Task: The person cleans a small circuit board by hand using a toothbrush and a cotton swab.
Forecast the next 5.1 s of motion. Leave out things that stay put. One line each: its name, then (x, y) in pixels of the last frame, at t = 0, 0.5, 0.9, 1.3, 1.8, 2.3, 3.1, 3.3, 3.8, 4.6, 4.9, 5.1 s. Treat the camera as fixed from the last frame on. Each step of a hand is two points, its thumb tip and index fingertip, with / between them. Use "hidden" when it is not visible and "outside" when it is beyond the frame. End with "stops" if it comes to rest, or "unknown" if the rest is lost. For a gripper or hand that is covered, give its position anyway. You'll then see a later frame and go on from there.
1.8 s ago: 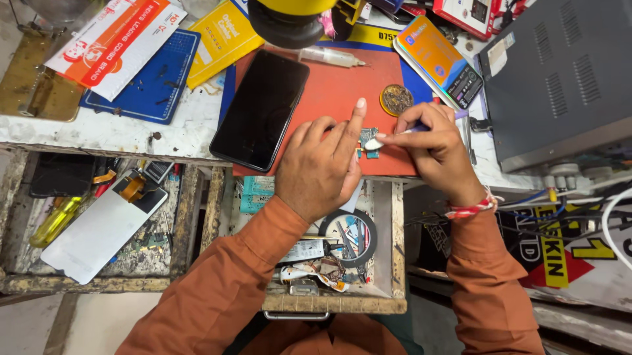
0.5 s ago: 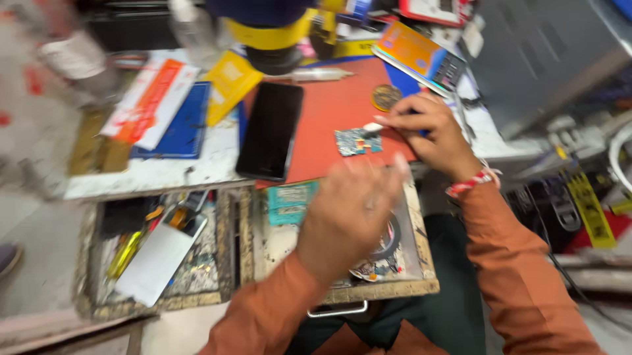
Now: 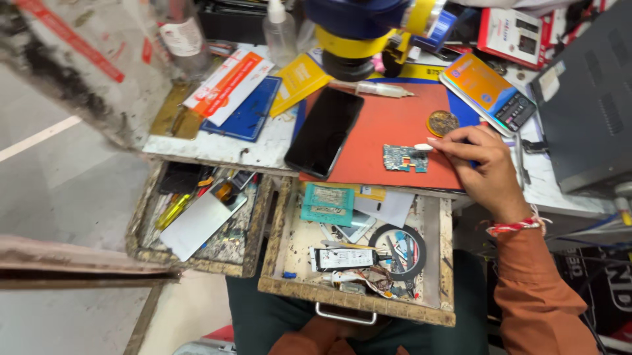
purple toothbrush with white head: (459, 143) (458, 153) (463, 148) (484, 112) (462, 140) (460, 140) (465, 141) (464, 147) (461, 141) (459, 143) (460, 140) (456, 133)
left hand: (360, 322)/(357, 325) (368, 290)/(364, 293) (371, 282)/(366, 283) (375, 317)/(370, 315) outside/(387, 346) (414, 181)/(431, 152) (413, 162)/(402, 102) (413, 162)/(404, 102) (409, 167)/(407, 109) (417, 170)/(416, 114) (414, 164)/(412, 109) (415, 163)/(411, 108)
right hand: (443, 151)/(430, 140) (451, 166)/(426, 152) (455, 159)/(431, 145) (470, 120)/(453, 107) (443, 143)/(430, 133) (440, 145)/(429, 134) (447, 150)/(426, 142) (449, 154)/(425, 141) (451, 152)/(425, 143) (446, 152)/(426, 143) (437, 156)/(425, 146) (427, 157)/(425, 146)

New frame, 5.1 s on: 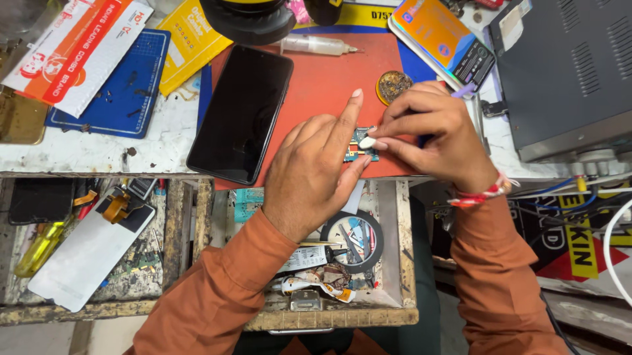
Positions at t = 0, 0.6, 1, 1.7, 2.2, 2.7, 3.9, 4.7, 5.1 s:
purple toothbrush with white head: (418, 115) (428, 116) (424, 114) (426, 118) (423, 121) (425, 122) (429, 120) (434, 123) (430, 125)
left hand: (366, 163)/(357, 90) (370, 159)/(359, 88) (370, 156)/(353, 82) (365, 155)/(354, 84) (364, 157)/(354, 83) (368, 160)/(351, 89) (356, 164)/(351, 89) (348, 164)/(353, 85) (348, 163)/(354, 84)
right hand: (381, 149)/(378, 135) (376, 132)/(378, 125) (372, 138)/(373, 129) (374, 141)/(374, 134) (373, 139)/(374, 134) (382, 140)/(381, 134) (374, 137)/(371, 130) (374, 135)/(376, 126) (368, 137)/(375, 132)

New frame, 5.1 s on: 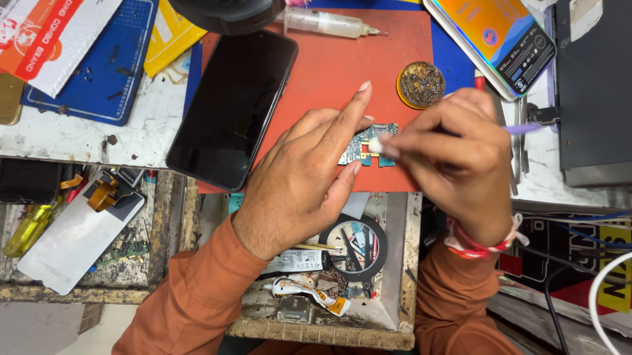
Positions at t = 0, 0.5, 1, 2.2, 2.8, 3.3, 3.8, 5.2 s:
small circuit board: (368, 144) (366, 143) (368, 142) (375, 137) (372, 139) (373, 137) (373, 138) (398, 149)
orange work mat: (318, 101) (318, 101) (318, 101) (318, 101) (318, 101) (318, 101) (318, 101) (324, 85)
left hand: (350, 170)/(365, 79) (352, 167)/(364, 71) (349, 171)/(365, 75) (351, 167)/(368, 73) (350, 169)/(366, 78) (349, 169)/(365, 79) (351, 169)/(369, 83) (385, 170)/(358, 71)
right hand: (378, 141)/(386, 137) (387, 143)/(389, 133) (418, 142)/(394, 134) (406, 142)/(389, 137) (412, 142)/(391, 137) (411, 144)/(390, 139) (410, 146)/(389, 140) (403, 141)/(381, 131)

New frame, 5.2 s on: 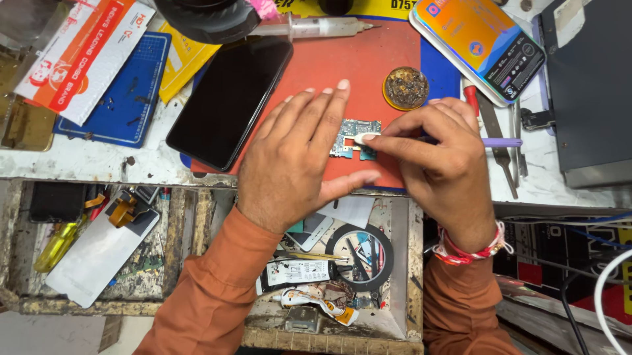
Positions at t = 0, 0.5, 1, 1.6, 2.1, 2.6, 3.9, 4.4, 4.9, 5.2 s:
purple toothbrush with white head: (437, 141) (455, 136) (463, 142) (454, 134) (463, 137) (463, 140) (457, 154) (438, 162) (454, 142) (438, 145)
small circuit board: (354, 139) (354, 139) (354, 139) (354, 139) (354, 139) (354, 139) (354, 139) (366, 152) (357, 150) (356, 150)
black smartphone: (230, 101) (230, 101) (230, 101) (230, 101) (236, 98) (242, 99) (242, 93) (236, 99) stops
orange work mat: (311, 99) (302, 107) (313, 99) (313, 99) (313, 99) (313, 99) (329, 99) (323, 99) stops
left hand: (377, 173)/(343, 84) (399, 197)/(371, 107) (377, 199)/(345, 100) (232, 98)/(196, 79) (227, 89)/(184, 73) (232, 101)/(197, 84) (263, 116)/(194, 63) (360, 166)/(338, 107) (351, 167)/(338, 118) (351, 171)/(344, 140)
right hand: (393, 146)/(370, 137) (410, 142)/(390, 132) (424, 147)/(400, 138) (422, 136)/(406, 122) (424, 132)/(409, 119) (424, 135)/(409, 120) (417, 149)/(398, 130) (408, 158)/(386, 136) (405, 152)/(383, 141) (393, 153)/(377, 145)

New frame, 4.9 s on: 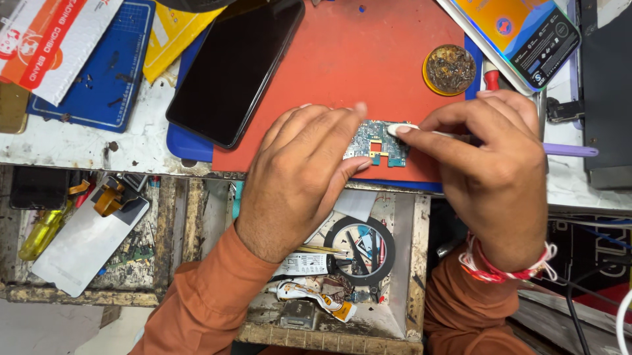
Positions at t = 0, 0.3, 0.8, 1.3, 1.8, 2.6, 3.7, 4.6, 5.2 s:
purple toothbrush with white head: (492, 141) (472, 143) (476, 143) (483, 140) (476, 141) (478, 149) (471, 155) (485, 145) (479, 155)
left hand: (367, 162)/(357, 105) (366, 167)/(361, 130) stops
right hand: (430, 147)/(407, 133) (416, 147)/(399, 138) (423, 149)/(404, 137) (426, 147)/(408, 138) (425, 147)/(402, 138) (429, 151)/(407, 139) (426, 155)/(405, 146) (427, 151)/(405, 139) (429, 150)/(406, 141)

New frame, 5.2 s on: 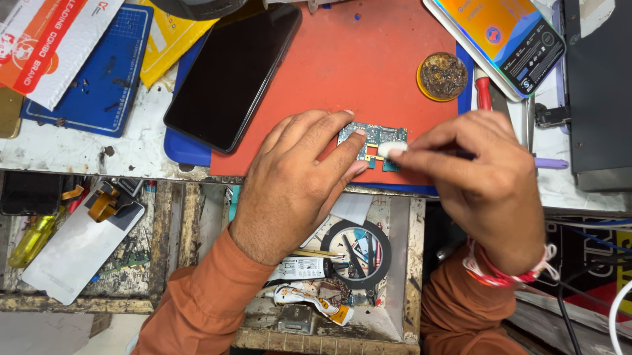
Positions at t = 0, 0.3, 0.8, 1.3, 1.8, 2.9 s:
purple toothbrush with white head: (472, 157) (468, 160) (473, 159) (473, 157) (469, 160) (441, 158)
left hand: (361, 170)/(359, 134) (361, 170)/(359, 134) (361, 171)/(358, 134) (363, 170)/(360, 119) (367, 178)/(343, 73) (367, 177)/(347, 75)
right hand: (423, 153)/(401, 144) (418, 163)/(395, 154) (425, 161)/(400, 148) (423, 162)/(398, 149) (420, 161)/(396, 148) (383, 162)/(370, 155)

